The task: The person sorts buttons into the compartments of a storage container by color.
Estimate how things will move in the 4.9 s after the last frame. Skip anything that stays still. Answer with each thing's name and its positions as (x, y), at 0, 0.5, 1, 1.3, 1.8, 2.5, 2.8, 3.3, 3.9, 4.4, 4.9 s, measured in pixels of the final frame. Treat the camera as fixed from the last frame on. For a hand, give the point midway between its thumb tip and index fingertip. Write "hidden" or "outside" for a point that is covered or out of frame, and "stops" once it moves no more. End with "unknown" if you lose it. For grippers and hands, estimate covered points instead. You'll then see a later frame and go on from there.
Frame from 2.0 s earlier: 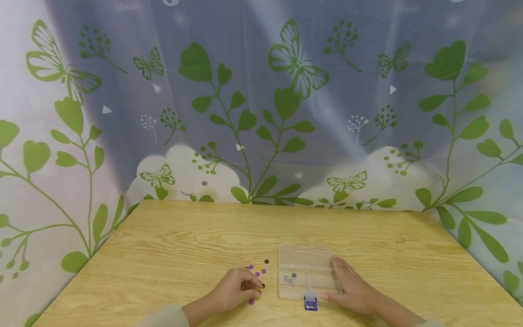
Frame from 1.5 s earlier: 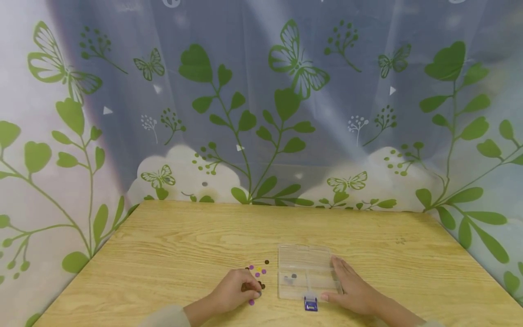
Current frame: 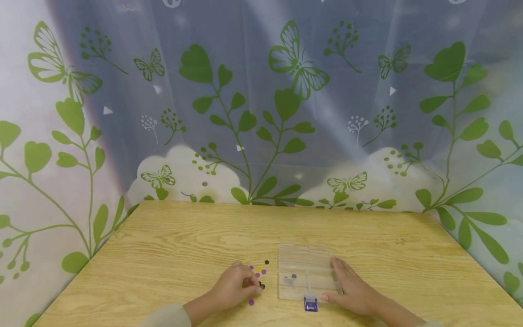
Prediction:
gray button: (261, 287) (262, 285) (266, 283) (270, 281) (276, 276) (283, 272) (288, 272) (293, 274) (295, 275) (294, 281) (294, 281)
left hand: (260, 285) (262, 282) (265, 279) (268, 278) (273, 273) (280, 269) (284, 268) (289, 270) (291, 269) (291, 268) (285, 266)

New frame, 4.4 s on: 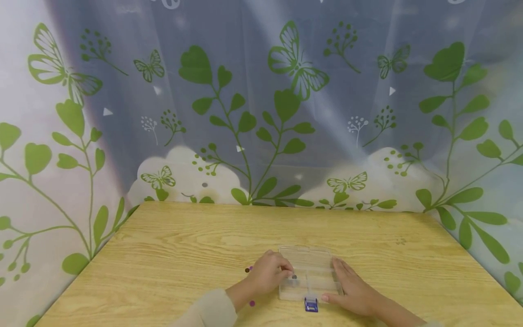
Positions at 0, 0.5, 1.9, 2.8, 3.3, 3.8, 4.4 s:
left hand: (291, 268) (285, 267) (264, 269) (249, 271) (244, 275) stops

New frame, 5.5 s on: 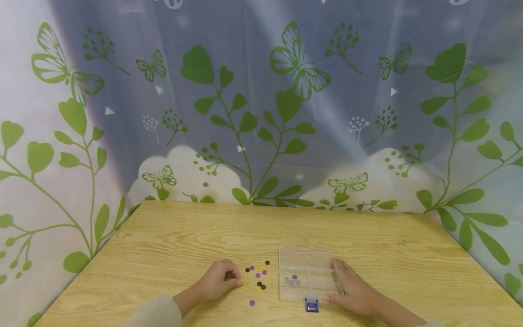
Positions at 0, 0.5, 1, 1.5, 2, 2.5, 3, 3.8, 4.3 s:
yellow button: (243, 283) (243, 283) (244, 282) (245, 282) (247, 280) (255, 278) (262, 279) (285, 282) (290, 284)
left hand: (243, 276) (243, 276) (243, 275) (244, 275) (247, 275) (254, 276) (263, 278) (282, 278) (286, 278)

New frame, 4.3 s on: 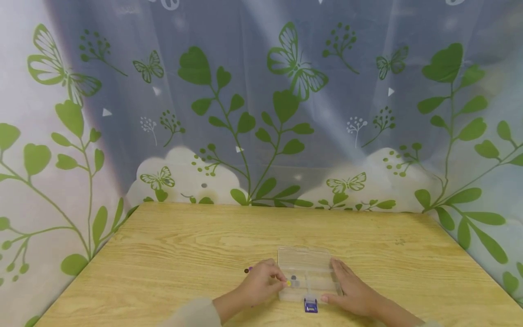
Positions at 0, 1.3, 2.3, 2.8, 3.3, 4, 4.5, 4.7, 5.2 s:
yellow button: (288, 284) (290, 297) stops
left hand: (285, 279) (284, 277) (265, 276) (258, 282) stops

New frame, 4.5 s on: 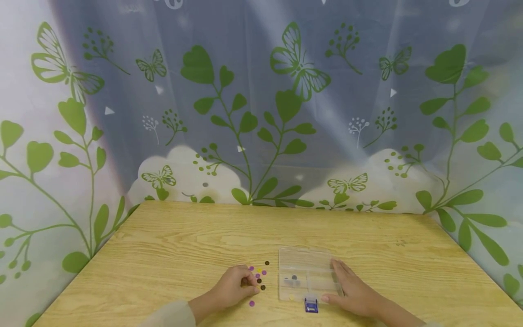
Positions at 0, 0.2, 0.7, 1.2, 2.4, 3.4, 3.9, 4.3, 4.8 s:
yellow button: (259, 289) (259, 289) (258, 289) (258, 287) (275, 285) (289, 287) (291, 292) stops
left hand: (258, 284) (258, 284) (258, 281) (257, 280) (274, 276) (287, 279) (287, 281) (284, 277) (278, 274)

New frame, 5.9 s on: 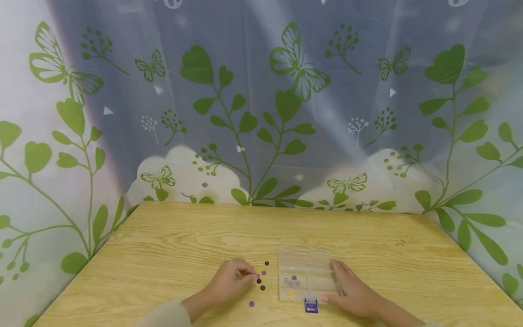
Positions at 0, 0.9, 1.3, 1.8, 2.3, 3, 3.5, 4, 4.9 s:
yellow button: hidden (244, 289) (244, 289) (244, 288) (245, 288) (245, 287) (247, 285) (250, 282) (259, 279)
left hand: (258, 272) (248, 277) (248, 280) (247, 281) (246, 282) (246, 281) (248, 279) (250, 277) (258, 274)

